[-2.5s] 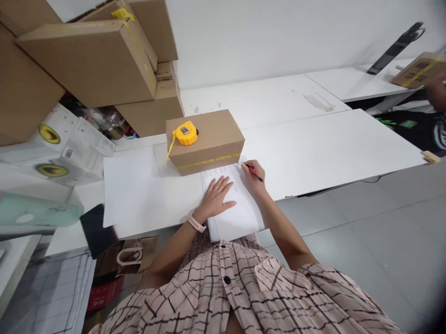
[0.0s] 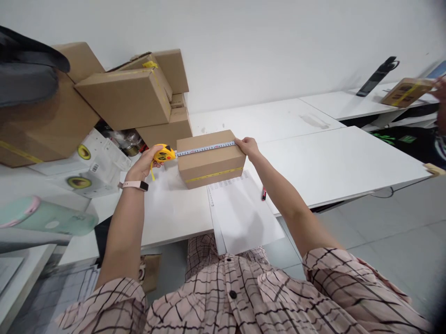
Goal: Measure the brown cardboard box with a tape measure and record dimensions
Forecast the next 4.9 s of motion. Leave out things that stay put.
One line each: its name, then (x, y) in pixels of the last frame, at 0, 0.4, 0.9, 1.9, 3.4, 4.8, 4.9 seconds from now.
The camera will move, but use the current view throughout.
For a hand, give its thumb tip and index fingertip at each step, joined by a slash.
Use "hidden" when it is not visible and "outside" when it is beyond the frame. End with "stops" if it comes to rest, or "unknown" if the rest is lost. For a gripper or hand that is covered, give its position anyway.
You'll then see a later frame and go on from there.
yellow tape measure: (165, 154) (167, 155) (208, 203) (227, 179) (226, 187) (210, 223) (213, 229)
small brown cardboard box with yellow tape: (210, 159) (210, 159) (210, 159) (210, 159) (209, 143) (208, 153) (208, 153)
left hand: (163, 148)/(166, 151) (166, 149)/(169, 153) (209, 198)/(218, 193) (231, 166)/(234, 172) (234, 183)/(227, 178) (220, 230)/(211, 210) (221, 238)/(215, 215)
right hand: (234, 139)/(241, 144) (234, 139)/(240, 145) (220, 129)/(225, 133) (214, 133)/(211, 135) (221, 113)/(220, 121) (225, 154)/(224, 149) (241, 151)/(234, 146)

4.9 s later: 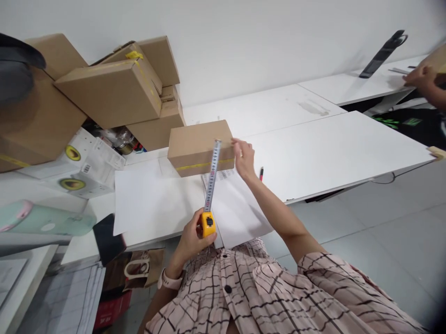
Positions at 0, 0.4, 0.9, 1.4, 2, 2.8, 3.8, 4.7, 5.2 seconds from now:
yellow tape measure: (208, 224) (221, 219) (207, 187) (203, 188) stops
red and black pen: (261, 174) (261, 174) (262, 178) (257, 153) (242, 163) stops
left hand: (216, 232)/(209, 210) (228, 229)/(216, 198) (208, 193)/(205, 178) (237, 194)/(235, 184) stops
right hand: (233, 144)/(226, 139) (241, 174)/(237, 182) (262, 173)/(260, 166) (244, 171)/(239, 164) (230, 168)/(237, 173) stops

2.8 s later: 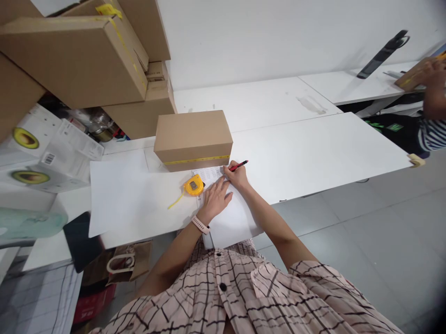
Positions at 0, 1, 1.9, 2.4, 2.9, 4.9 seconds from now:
yellow tape measure: (194, 186) (194, 186) (194, 186) (194, 186) (194, 186) (135, 132)
red and black pen: (238, 166) (239, 166) (239, 165) (240, 165) (239, 165) (248, 192)
left hand: (230, 193)/(229, 182) (230, 193)/(229, 183) (230, 193)/(229, 183) (230, 193)/(229, 183) (230, 193)/(229, 182) (124, 118)/(129, 123)
right hand: (225, 167)/(231, 172) (227, 167)/(233, 171) (227, 166)/(233, 171) (228, 166)/(234, 171) (228, 167)/(233, 171) (221, 124)/(224, 122)

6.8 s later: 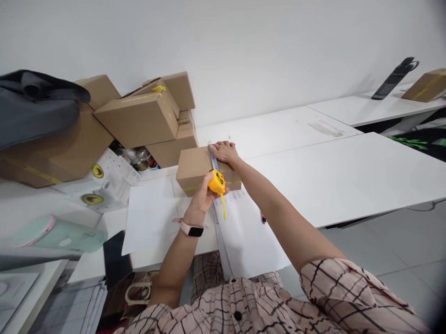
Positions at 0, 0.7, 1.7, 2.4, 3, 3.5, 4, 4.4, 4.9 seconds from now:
yellow tape measure: (217, 183) (193, 193) (191, 187) (241, 221) (218, 233) (223, 267) (234, 249) (199, 167) (203, 161)
red and black pen: (263, 216) (263, 216) (263, 216) (263, 216) (263, 216) (263, 216) (263, 216) (262, 204) (263, 198)
small brown cardboard box with yellow tape: (207, 170) (210, 171) (219, 168) (217, 169) (216, 173) (208, 170) stops
left hand: (213, 172)/(217, 175) (191, 191)/(193, 184) (197, 191)/(190, 177) (251, 227)/(239, 210) (225, 244)/(215, 218) (228, 283)/(221, 247) (238, 264)/(227, 221) (208, 177)/(207, 164) (218, 178)/(212, 158)
right hand: (211, 147)/(211, 148) (215, 142)/(216, 140) (229, 132)/(231, 144) (223, 138)/(233, 146) (226, 139)/(236, 148) (256, 169)/(241, 168) (263, 209)/(255, 208) (256, 203)/(259, 197) (262, 207)/(257, 202)

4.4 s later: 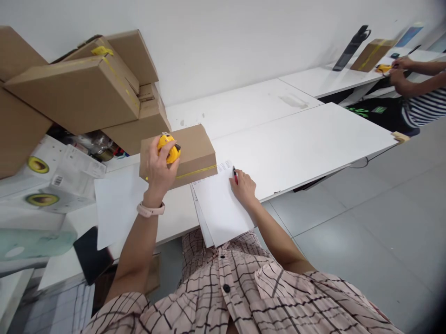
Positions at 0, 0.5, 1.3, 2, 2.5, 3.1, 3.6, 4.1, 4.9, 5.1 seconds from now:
red and black pen: (236, 176) (236, 171) (245, 179) (237, 164) stops
left hand: (178, 157)/(175, 143) (191, 158)/(182, 137) (203, 203)/(198, 195) (237, 191)/(231, 176) stops
right hand: (233, 178)/(235, 172) (238, 181)/(234, 177) (245, 181)/(244, 175) (237, 157)/(231, 163) (224, 162)/(232, 166) (226, 166)/(232, 167) stops

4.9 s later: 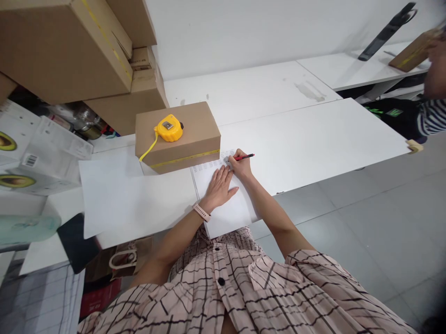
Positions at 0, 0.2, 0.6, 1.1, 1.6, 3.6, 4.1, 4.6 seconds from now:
yellow tape measure: (170, 129) (170, 129) (170, 129) (170, 129) (170, 129) (121, 136) (141, 129) (153, 134)
red and black pen: (242, 158) (242, 158) (242, 158) (242, 158) (242, 170) (239, 173) stops
small brown cardboard box with yellow tape: (179, 138) (179, 138) (179, 138) (179, 138) (179, 138) (179, 138) (201, 134) (205, 138)
left hand: (237, 187)/(233, 171) (237, 187)/(232, 171) (237, 187)/(232, 171) (237, 187)/(232, 171) (234, 184)/(233, 173) (107, 119)/(118, 127) (127, 110)/(137, 119) unknown
right hand: (231, 158)/(237, 161) (231, 159)/(237, 161) (231, 158)/(237, 161) (231, 158)/(237, 160) (242, 167)/(236, 165) (207, 115)/(209, 121) (229, 105)/(232, 110) (230, 112)/(232, 117)

